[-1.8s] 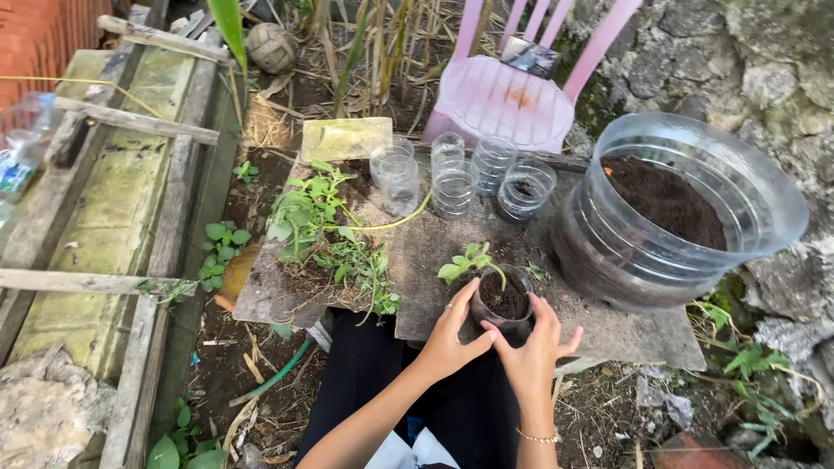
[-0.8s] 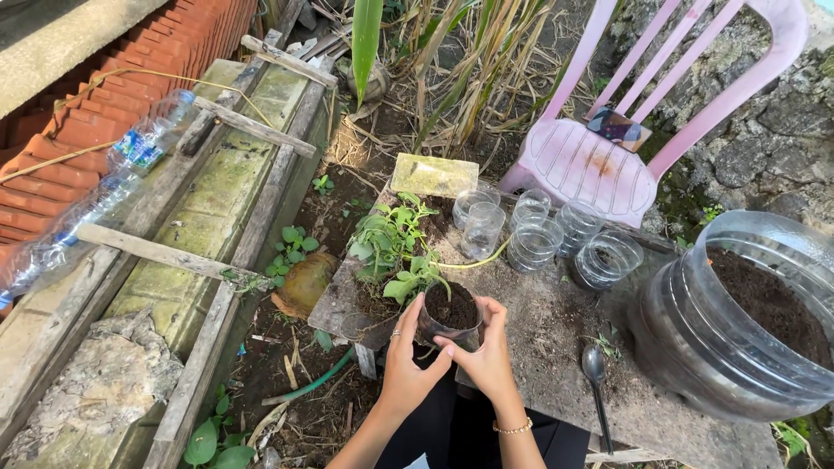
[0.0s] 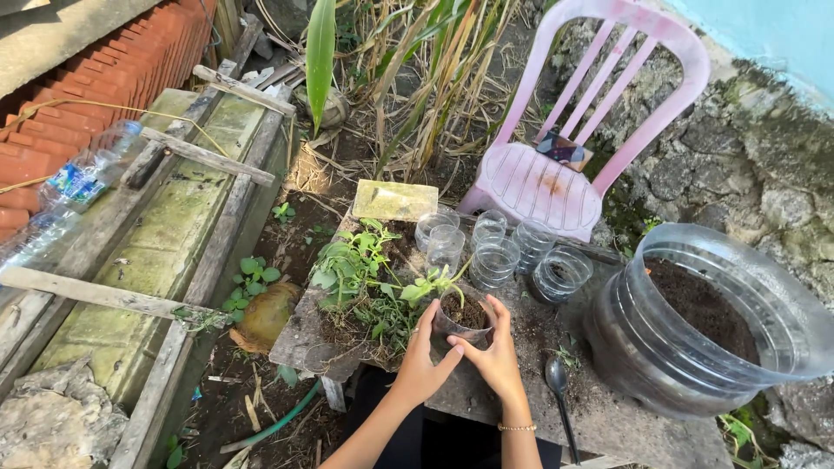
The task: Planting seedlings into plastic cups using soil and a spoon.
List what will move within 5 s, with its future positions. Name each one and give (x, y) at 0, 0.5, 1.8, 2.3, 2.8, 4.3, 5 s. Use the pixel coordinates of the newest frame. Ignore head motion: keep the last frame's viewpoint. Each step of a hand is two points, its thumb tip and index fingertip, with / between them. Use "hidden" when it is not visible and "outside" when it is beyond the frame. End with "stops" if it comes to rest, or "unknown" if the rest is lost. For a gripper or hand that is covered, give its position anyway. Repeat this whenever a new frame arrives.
plastic cup with soil and seedling: (464, 319) (457, 307) (451, 303) stops
clear cut-bottle cup: (437, 229) (437, 229) (437, 229) (427, 225) (459, 163) (538, 330) (538, 330)
left hand: (459, 347)/(433, 301) (448, 324)/(430, 290) (471, 214)/(454, 197) (412, 206)/(410, 213) (431, 169)/(425, 152) (430, 314)/(408, 285) (459, 322)/(415, 279)
right hand: (451, 341)/(489, 296) (449, 326)/(478, 278) (481, 233)/(507, 204) (433, 204)/(450, 203) (461, 169)/(480, 146) (440, 317)/(481, 272) (431, 317)/(474, 269)

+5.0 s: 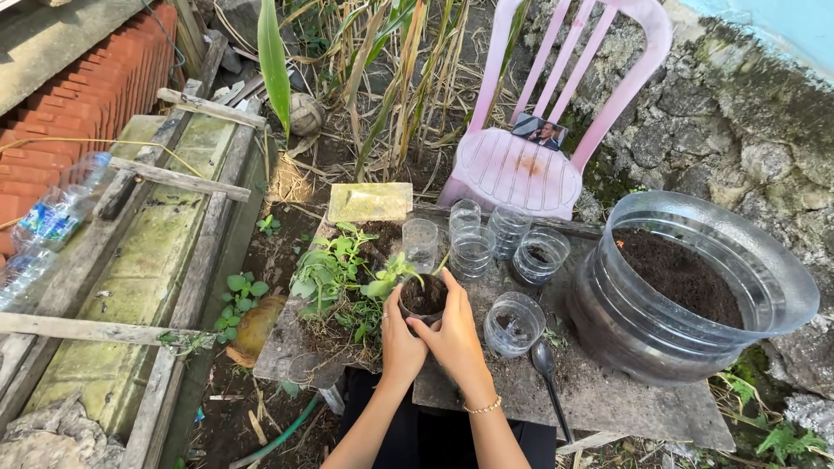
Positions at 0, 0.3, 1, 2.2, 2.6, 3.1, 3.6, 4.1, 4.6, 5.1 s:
plastic cup with soil and seedling: (424, 301) (402, 242) (407, 192) (417, 218) (421, 208) stops
clear cut-bottle cup: (513, 326) (513, 326) (513, 326) (513, 326) (513, 326) (513, 326) (516, 326) (507, 346) stops
left hand: (442, 322)/(395, 284) (421, 264)/(374, 221) (424, 212)/(389, 186) (390, 227)/(394, 222) (406, 277)/(401, 262) (471, 360)/(460, 324) (511, 358)/(482, 303) (510, 378)/(482, 318) stops
right hand: (412, 321)/(448, 270) (390, 263)/(432, 203) (426, 172)/(425, 178) (429, 194)/(436, 187) (457, 282)/(452, 268) (592, 378)/(593, 362) (535, 357)/(545, 332) (540, 374)/(548, 346) (546, 374)/(551, 350) (579, 399)/(587, 388)

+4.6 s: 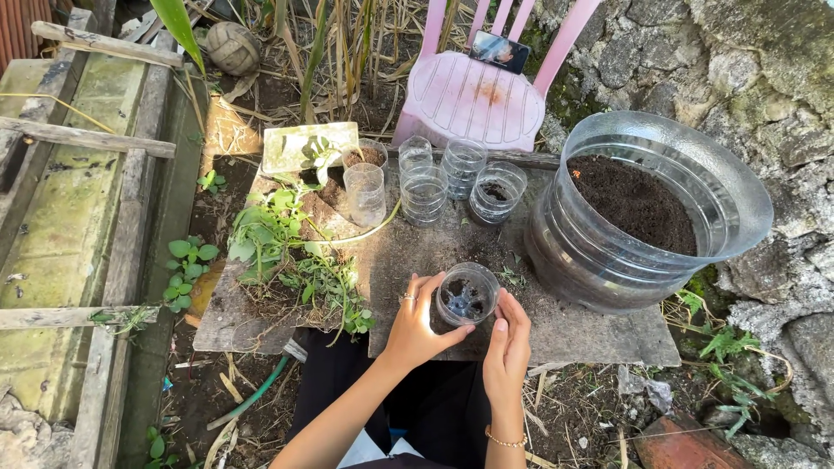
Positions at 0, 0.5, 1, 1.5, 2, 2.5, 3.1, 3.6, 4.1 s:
clear cut-bottle cup: (465, 297) (462, 294) (469, 307) (468, 301) (467, 289) (492, 268) (532, 276) (540, 282) (558, 287)
black spoon: (511, 330) (511, 330) (511, 330) (521, 319) (528, 312) (569, 298) (663, 265) (676, 230) (652, 230)
left hand: (469, 331)/(438, 274) (465, 330)/(435, 273) (468, 343)/(445, 281) (467, 337)/(440, 276) (468, 327)/(441, 267) (490, 307)/(465, 248) (528, 314)/(507, 252) (534, 320)/(517, 254) (551, 326)/(534, 256)
right hand: (501, 319)/(507, 295) (534, 339)/(543, 328) (512, 352)/(543, 358) (533, 353)/(537, 347) (544, 338)/(546, 331) (603, 336)/(602, 325) (729, 311)/(718, 302) (719, 241)/(705, 233) (689, 219)/(672, 223)

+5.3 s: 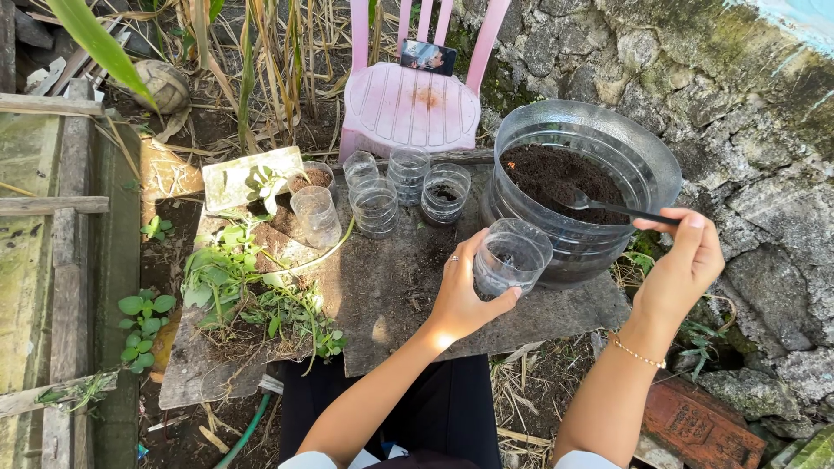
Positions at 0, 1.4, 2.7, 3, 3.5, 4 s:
black spoon: (615, 210) (625, 195) (619, 207) (614, 224) (573, 264) (569, 271)
right hand: (697, 214)/(664, 214) (647, 212)/(642, 211) (703, 208)/(676, 207) (709, 228)/(680, 225) (654, 252)/(631, 251) (613, 268)/(602, 253)

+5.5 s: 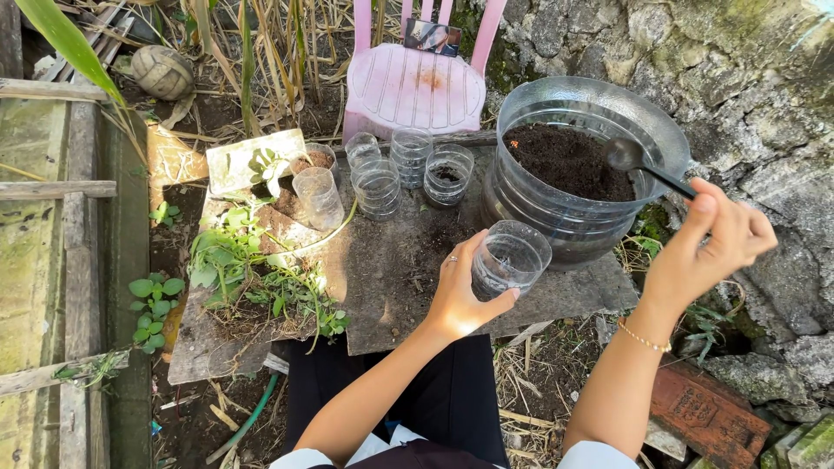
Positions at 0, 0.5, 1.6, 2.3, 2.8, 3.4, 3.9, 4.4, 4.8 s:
black spoon: (655, 173) (604, 190) (611, 196) (622, 221) (593, 249) (585, 251) (581, 249) (597, 245) (605, 199)
right hand: (706, 197)/(694, 189) (625, 186)/(619, 187) (686, 191)/(669, 187) (714, 235)/(695, 224) (673, 255)/(663, 252) (657, 255)/(647, 258) (653, 261)/(641, 260) (676, 274)/(663, 262) (634, 212)/(630, 211)

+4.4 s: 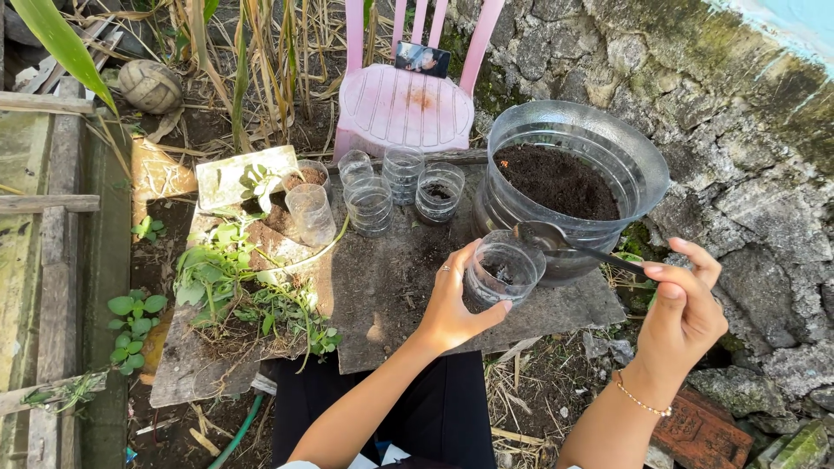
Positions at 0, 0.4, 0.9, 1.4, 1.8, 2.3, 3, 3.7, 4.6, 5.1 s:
clear cut-bottle cup: (503, 271) (497, 270) (494, 267) (493, 269) (493, 267) (494, 269) (497, 274) (470, 299) (469, 326) (462, 331)
black spoon: (586, 251) (593, 207) (583, 217) (576, 206) (581, 197) (595, 194) (599, 242) (516, 304) (492, 325) (485, 329)
left hand: (507, 308)/(478, 239) (501, 305)/(470, 238) (500, 303)/(467, 237) (499, 305)/(469, 239) (498, 302)/(467, 237) (499, 305)/(471, 239) (500, 312)/(470, 245) (473, 332)/(447, 279) (471, 359)/(442, 298) (476, 366)/(434, 299)
right hand: (662, 278)/(649, 267) (620, 220)/(617, 219) (593, 201)/(585, 205) (612, 189)/(599, 195) (639, 183)/(623, 187) (660, 187)/(645, 190) (683, 249)/(665, 244) (552, 319)/(550, 313) (515, 335)/(522, 312) (492, 331)/(484, 318)

